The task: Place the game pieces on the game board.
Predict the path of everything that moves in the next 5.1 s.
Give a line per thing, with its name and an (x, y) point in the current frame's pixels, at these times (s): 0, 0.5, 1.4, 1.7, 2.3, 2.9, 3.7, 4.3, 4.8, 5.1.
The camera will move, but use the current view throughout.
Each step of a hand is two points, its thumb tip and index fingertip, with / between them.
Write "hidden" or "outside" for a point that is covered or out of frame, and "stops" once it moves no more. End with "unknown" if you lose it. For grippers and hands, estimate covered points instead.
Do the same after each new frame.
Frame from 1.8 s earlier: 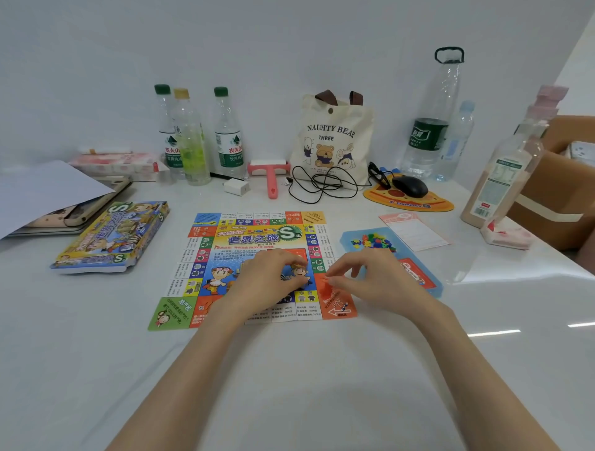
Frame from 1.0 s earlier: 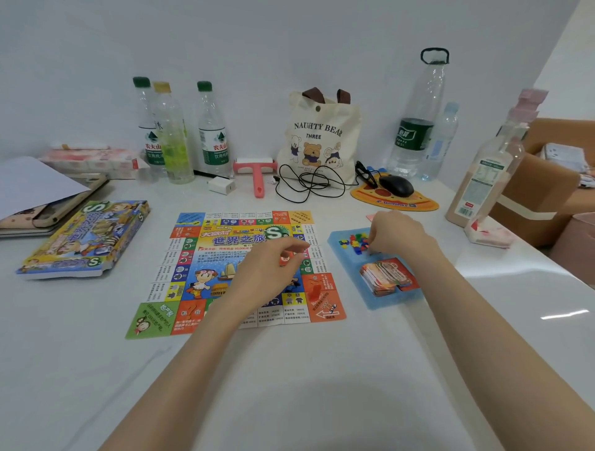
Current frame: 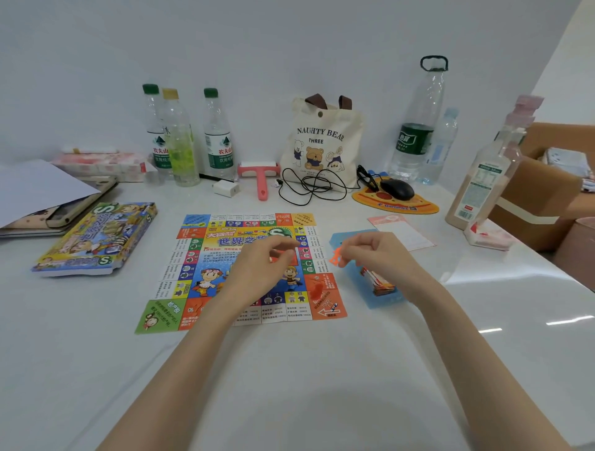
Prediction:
orange game pawn: (336, 257) (333, 288) (327, 295) stops
blue game pawn: hidden hidden hidden hidden hidden (360, 235) (312, 251) (320, 265) (327, 266) (338, 279)
left hand: (291, 248)/(301, 240) (291, 255)/(299, 249) (293, 256)/(300, 249) (297, 255)/(305, 249) (296, 252)/(307, 244) (288, 246)/(301, 238) (305, 247)/(308, 251) (318, 259)/(318, 258) (321, 254)/(325, 257) (311, 242)/(314, 246)
right hand: (340, 252)/(336, 258) (327, 279)/(328, 280) (331, 280)/(330, 275) (368, 244)/(359, 242) (372, 242)/(363, 238) (362, 232)/(361, 236) (325, 247)/(319, 256) (322, 267)/(323, 268) (325, 265)/(329, 268) (337, 277)/(340, 277)

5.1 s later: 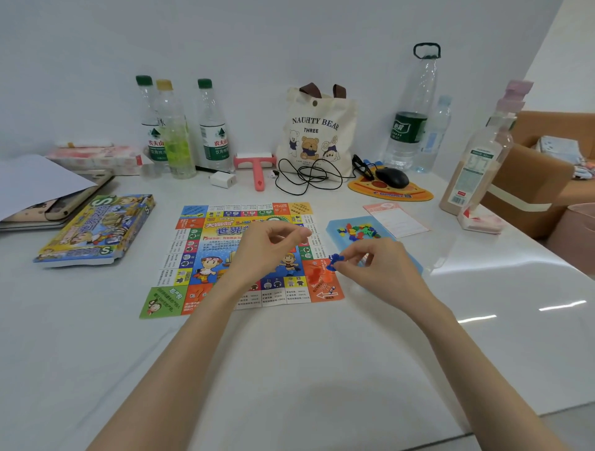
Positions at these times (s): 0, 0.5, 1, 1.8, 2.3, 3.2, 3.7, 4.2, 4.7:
blue game pawn: (335, 262) (334, 275) (334, 278) (329, 269) stops
left hand: (308, 227)/(311, 231) (299, 226)/(303, 226) (297, 229)/(302, 227) (296, 226)/(301, 224) (293, 225)/(300, 223) (292, 222)/(298, 223) (289, 226)/(296, 227) (287, 225)/(298, 228) (284, 224)/(297, 228)
right hand: (334, 260)/(337, 260) (334, 271)/(336, 270) (334, 275)/(335, 274) (330, 263)/(331, 260) (330, 267)/(331, 263) (323, 282)/(308, 277) (322, 284)/(310, 274) (323, 276)/(323, 277) (321, 279)/(319, 279)

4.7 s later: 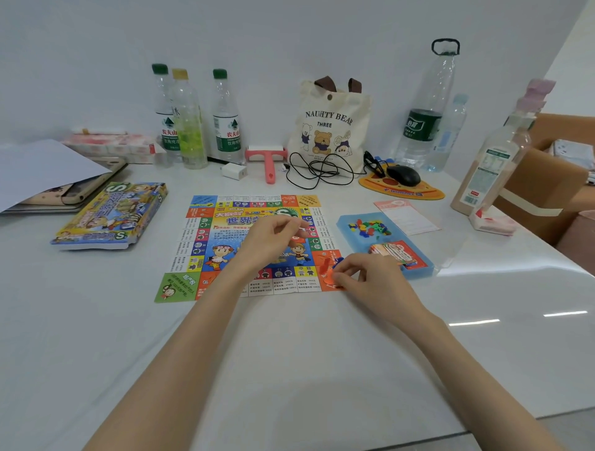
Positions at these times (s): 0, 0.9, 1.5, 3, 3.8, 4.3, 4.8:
green game pawn: hidden hidden hidden (334, 219) (334, 232) (345, 262) (340, 272)
left hand: (297, 216)/(309, 221) (309, 219)/(320, 221) (312, 216)/(324, 211) (323, 215)/(329, 215) (326, 225)/(328, 225) (322, 220)/(329, 218) (316, 219)/(322, 217)
right hand: (332, 273)/(330, 272) (375, 224)/(370, 228) (390, 225)/(385, 214) (339, 226)/(334, 225) (335, 226)/(336, 228) (348, 258)/(349, 261) (343, 267)/(343, 267)

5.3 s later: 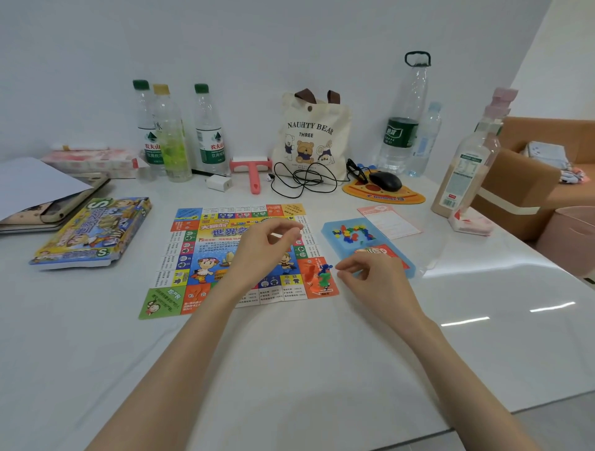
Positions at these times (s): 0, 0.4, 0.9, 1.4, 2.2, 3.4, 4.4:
stack of game money cards: (371, 260) (371, 260) (367, 260) (368, 260) (365, 257) (365, 252) (375, 241)
left hand: (297, 227)/(304, 225) (304, 221)/(313, 217) (307, 222)/(318, 220) (307, 222)/(316, 219) stops
right hand: (342, 268)/(337, 265) (379, 250)/(374, 236) (372, 254)/(385, 261) (380, 247)/(388, 250) (359, 256)/(377, 252) (364, 262)/(374, 242) (363, 247)/(382, 241)

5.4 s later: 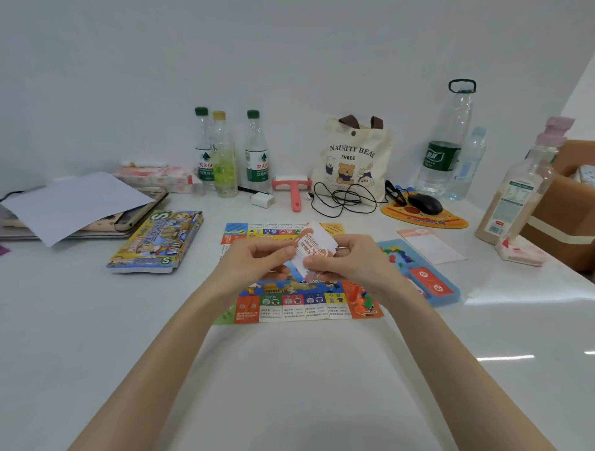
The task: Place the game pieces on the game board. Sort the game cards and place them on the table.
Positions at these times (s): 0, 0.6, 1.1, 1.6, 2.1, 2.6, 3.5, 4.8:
stack of game money cards: (311, 251) (268, 259) (268, 264) (260, 266) (261, 265) (265, 265) (268, 261) (253, 245)
colorful paper game board: (290, 282) (290, 282) (290, 282) (290, 282) (290, 282) (290, 282) (290, 282) (284, 266)
left hand: (294, 250)/(299, 242) (258, 254)/(261, 252) (257, 258)/(261, 249) (250, 258)/(252, 254) (253, 257)/(258, 253) (255, 264)/(256, 252) (261, 258)/(258, 247) (244, 245)/(243, 237)
right hand: (304, 261)/(308, 248) (258, 273)/(265, 260) (274, 257)/(265, 262) (291, 239)/(285, 234) (282, 269)/(274, 260) (280, 256)/(275, 243) (281, 253)/(283, 257) (310, 297)/(313, 304)

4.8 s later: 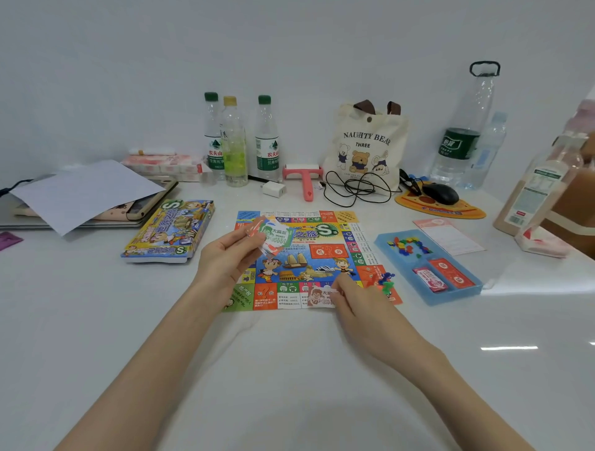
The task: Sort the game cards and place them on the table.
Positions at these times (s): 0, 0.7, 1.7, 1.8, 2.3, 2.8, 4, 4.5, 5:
stack of game money cards: (271, 235) (265, 226) (231, 214) (227, 215) (237, 232) (252, 248) (234, 235) stops
brown and white money card: (322, 297) (320, 278) (277, 265) (260, 281) (243, 299) (243, 298) hidden hidden hidden
green and white money card: (275, 233) (271, 224) (236, 211) (233, 212) (242, 233) (259, 247) (243, 301) stops
colorful paper game board: (302, 257) (302, 242) (297, 237) stops
left hand: (263, 235)/(260, 227) (258, 227)/(257, 219) (223, 215)/(215, 205) (220, 216)/(213, 204) (230, 234)/(229, 220) (247, 248)/(246, 235) (228, 234)/(226, 222) stops
right hand: (332, 288)/(334, 296) (329, 272)/(330, 275) (286, 269)/(289, 268) (268, 280)/(269, 281) (252, 294)/(256, 283) (262, 256)/(272, 254) (252, 293)/(256, 294) (253, 296)/(261, 300) (257, 293)/(248, 289)

